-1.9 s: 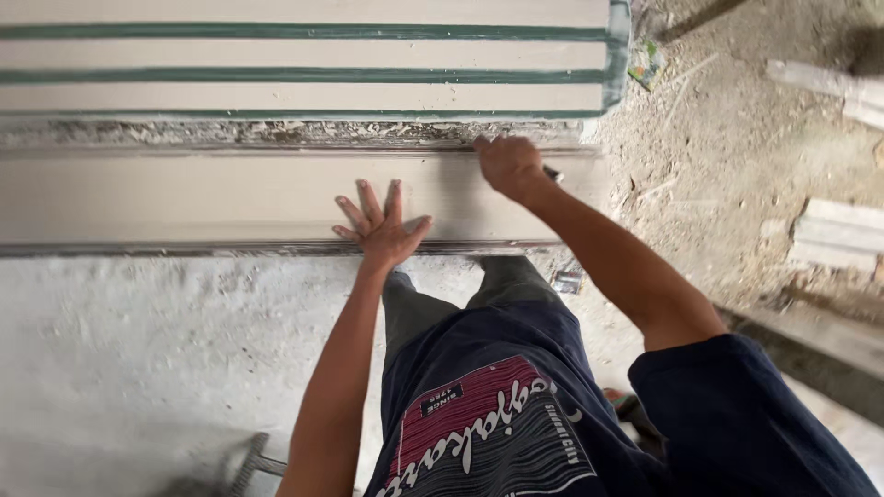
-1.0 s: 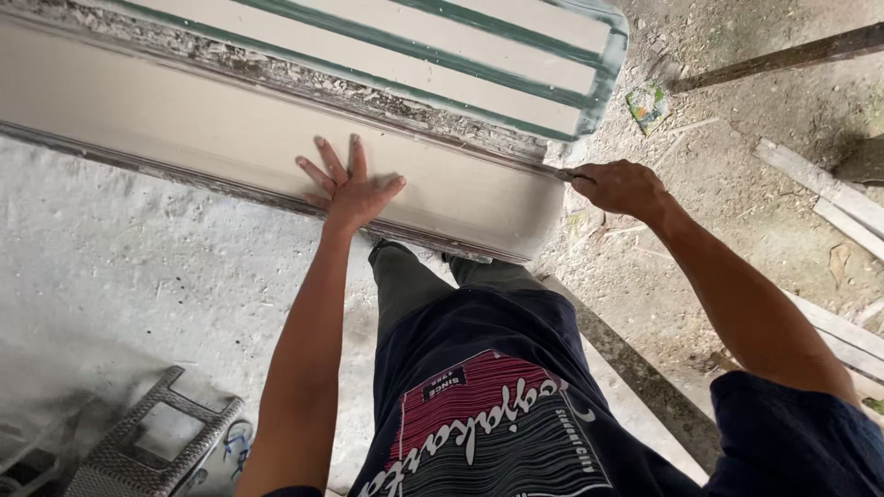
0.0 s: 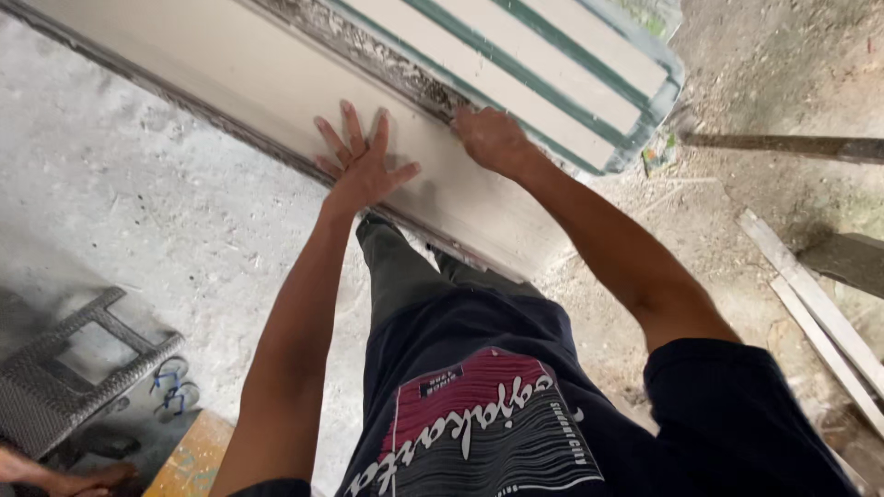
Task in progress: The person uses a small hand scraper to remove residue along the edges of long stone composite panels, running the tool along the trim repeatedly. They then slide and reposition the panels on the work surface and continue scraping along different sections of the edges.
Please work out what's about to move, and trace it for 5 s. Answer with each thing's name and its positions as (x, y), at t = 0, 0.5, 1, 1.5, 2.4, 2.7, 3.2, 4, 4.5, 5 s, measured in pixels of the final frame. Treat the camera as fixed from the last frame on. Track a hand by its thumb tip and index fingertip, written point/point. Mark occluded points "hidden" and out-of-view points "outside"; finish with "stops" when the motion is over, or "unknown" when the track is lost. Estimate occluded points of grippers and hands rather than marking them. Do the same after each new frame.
small dark hand scraper: (472, 121) (542, 128) (612, 201) (472, 147) (482, 118) (354, 25) (365, 17) (395, 65) (577, 214) (582, 219)
long beige panel with dark trim: (304, 110) (324, 121) (306, 102) (315, 113) (337, 121) (354, 124) (339, 116) (257, 80) (274, 97) (311, 105)
left hand: (423, 173)/(385, 114) (429, 171)/(393, 114) (427, 176)/(390, 114) (422, 176)/(388, 118) (435, 181)/(388, 119) (425, 166)/(379, 108) (341, 99)/(244, 58) (370, 125)/(294, 79) (335, 123)/(247, 72) (393, 148)/(319, 101)
right hand: (459, 127)/(460, 119) (532, 140)/(529, 135) (616, 216)/(607, 195) (486, 140)/(482, 115) (465, 124)/(467, 117) (352, 44)/(366, 39) (344, 27)/(323, 13) (374, 70)/(384, 67) (572, 221)/(571, 211) (583, 225)/(583, 218)

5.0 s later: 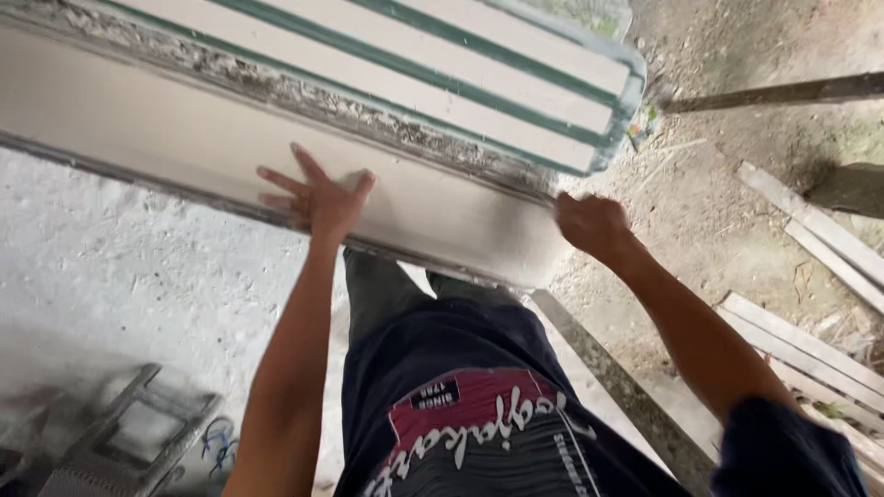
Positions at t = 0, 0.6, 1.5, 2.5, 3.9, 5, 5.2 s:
small dark hand scraper: (569, 207) (616, 237) (463, 171) (467, 153) (474, 154) (536, 182) (591, 219)
long beige panel with dark trim: (283, 159) (295, 168) (267, 162) (230, 146) (256, 150) (192, 134) (238, 151)
left hand: (370, 181)/(290, 152) (370, 183)/(283, 146) (380, 196)/(299, 149) (365, 190)/(279, 141) (338, 172)/(238, 143) (334, 171)/(254, 129) (315, 173)/(229, 130)
right hand: (571, 213)/(570, 206) (610, 246)/(605, 230) (458, 183)/(442, 171) (453, 160)/(439, 152) (472, 159)/(457, 145) (526, 183)/(539, 195) (586, 218)/(592, 223)

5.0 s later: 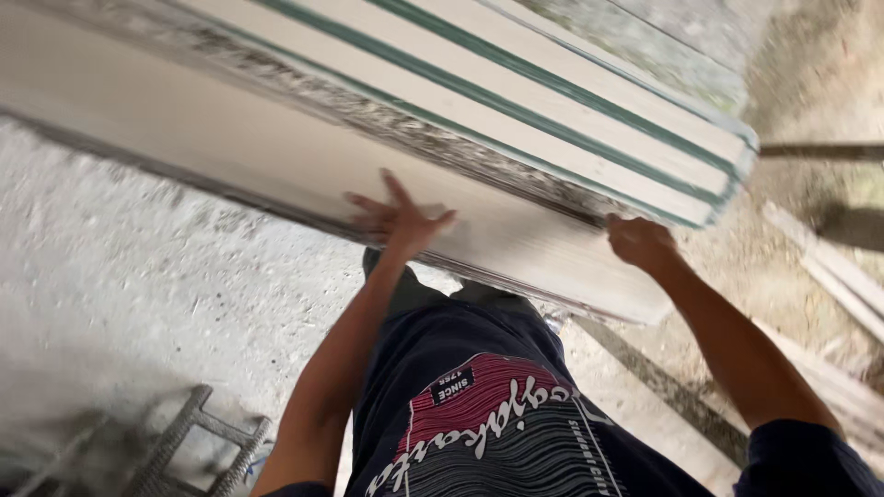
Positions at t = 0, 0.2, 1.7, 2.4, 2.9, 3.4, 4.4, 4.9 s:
small dark hand scraper: (619, 225) (666, 259) (702, 179) (652, 363) (561, 371) (500, 309) (576, 344) (629, 390)
long beige panel with dark trim: (331, 177) (373, 194) (374, 216) (396, 226) (430, 243) (445, 246) (480, 256) (476, 258)
left hand: (454, 213)/(381, 173) (439, 215)/(364, 174) (463, 247)/(393, 202) (471, 245)/(407, 200) (539, 301)/(549, 245) (545, 302)/(548, 249) (542, 308)/(546, 253) (534, 307)/(545, 252)
right hand: (612, 227)/(619, 236) (664, 258)/(664, 262) (700, 190)/(690, 194) (656, 355)/(650, 348) (582, 362)/(582, 348) (549, 310)/(544, 302) (588, 346)/(582, 328) (659, 394)/(646, 377)

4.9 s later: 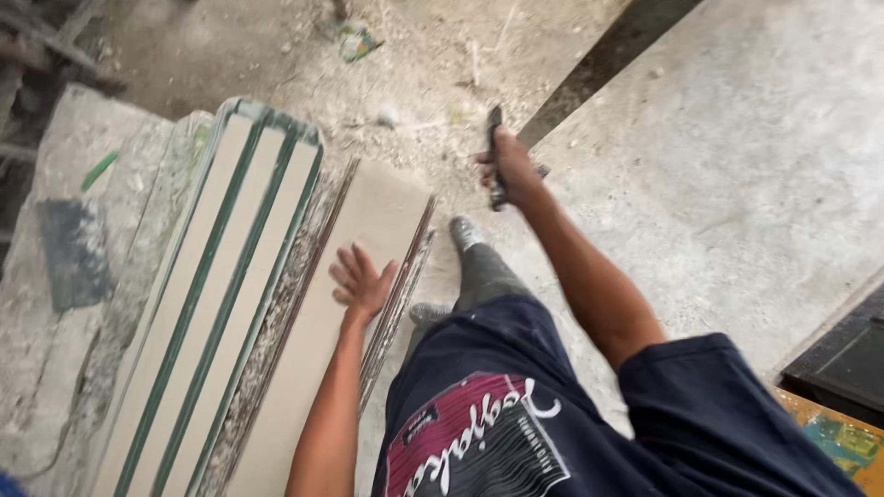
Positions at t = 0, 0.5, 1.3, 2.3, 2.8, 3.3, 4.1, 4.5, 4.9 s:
small dark hand scraper: (496, 159) (462, 220) (446, 225) (442, 215) (442, 219) (433, 207) (427, 202) (431, 201) (454, 183)
long beige panel with dark trim: (338, 329) (330, 343) (323, 348) (300, 374) (293, 387) (288, 391) (276, 401) (283, 393) (283, 399)
left hand: (401, 263)/(352, 244) (445, 235)/(379, 200) (443, 219)/(376, 200) (437, 216)/(366, 199) (431, 210)/(373, 200) (418, 199)/(361, 186) (419, 195)/(374, 193) (416, 191)/(365, 192) (429, 215)/(363, 196)
right hand: (495, 128)/(485, 135) (451, 216)/(447, 208) (443, 224)/(441, 217) (439, 218)/(434, 209) (434, 219)/(435, 210) (422, 204)/(422, 210) (417, 195)/(415, 199) (414, 193)/(414, 195) (426, 177)/(428, 183)

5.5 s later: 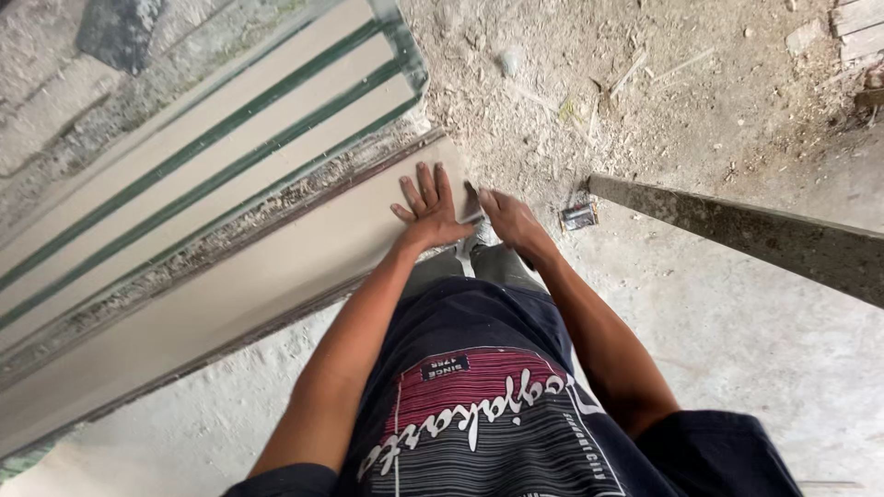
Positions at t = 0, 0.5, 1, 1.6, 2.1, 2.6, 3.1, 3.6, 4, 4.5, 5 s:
small dark hand scraper: (483, 202) (477, 193) (535, 242) (551, 63) (459, 54) (461, 67) (459, 30) (448, 61) (453, 71) (469, 84) (524, 125)
long beige panel with dark trim: (242, 297) (240, 298) (235, 294) (253, 283) (247, 281) (247, 281) (247, 280) (249, 279) stops
left hand: (476, 232)/(436, 165) (478, 233)/(441, 166) (473, 227)/(440, 162) (456, 242)/(427, 170) (459, 243)/(427, 170) (456, 240)/(427, 169) (454, 238)/(425, 167) stops
right hand: (482, 192)/(482, 204) (478, 177)/(482, 182) (523, 229)/(536, 206) (530, 58)/(542, 46) (444, 60)/(453, 41) (446, 45)/(457, 25) (440, 46)/(445, 33) (437, 42)/(442, 22) (437, 46)/(439, 35) (449, 69)/(455, 60) (506, 111)/(516, 108)

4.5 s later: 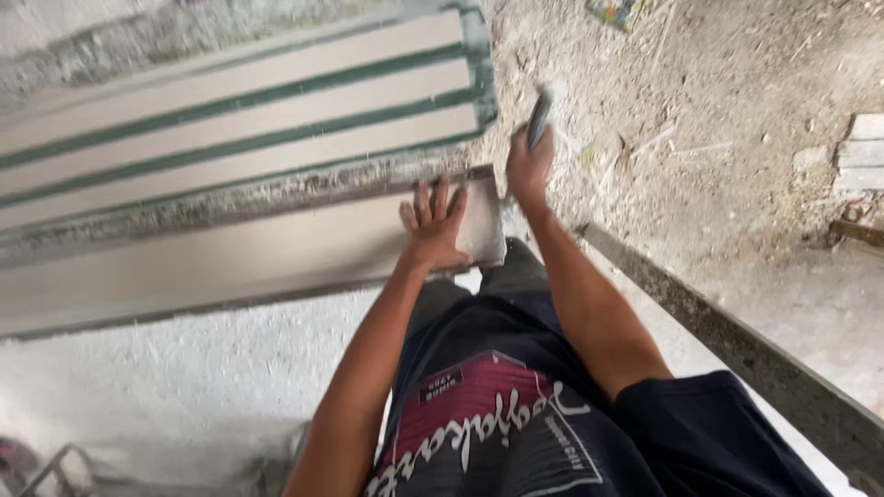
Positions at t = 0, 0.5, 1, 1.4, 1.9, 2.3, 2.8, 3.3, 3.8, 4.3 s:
small dark hand scraper: (535, 131) (569, 184) (573, 253) (496, 256) (512, 187) (510, 174) (478, 160) (533, 159) (570, 167) (650, 152)
long beige panel with dark trim: (256, 257) (257, 262) (249, 268) (254, 270) (259, 256) (260, 254) (264, 254) (272, 255) (277, 255) (282, 250)
left hand: (471, 264)/(466, 184) (464, 262)/(458, 186) (446, 266)/(436, 191) (442, 265)/(430, 190) (407, 235)/(349, 203) (416, 247)/(357, 208) (438, 257)/(382, 210) (443, 260)/(390, 212) stops
right hand: (521, 111)/(529, 103) (557, 166)/(566, 165) (536, 271)/(561, 247) (503, 275)/(509, 256) (516, 207)/(519, 179) (531, 182)/(519, 160) (481, 170)/(486, 164) (541, 169)/(540, 157) (573, 174)/(568, 165) (643, 165)/(646, 160)

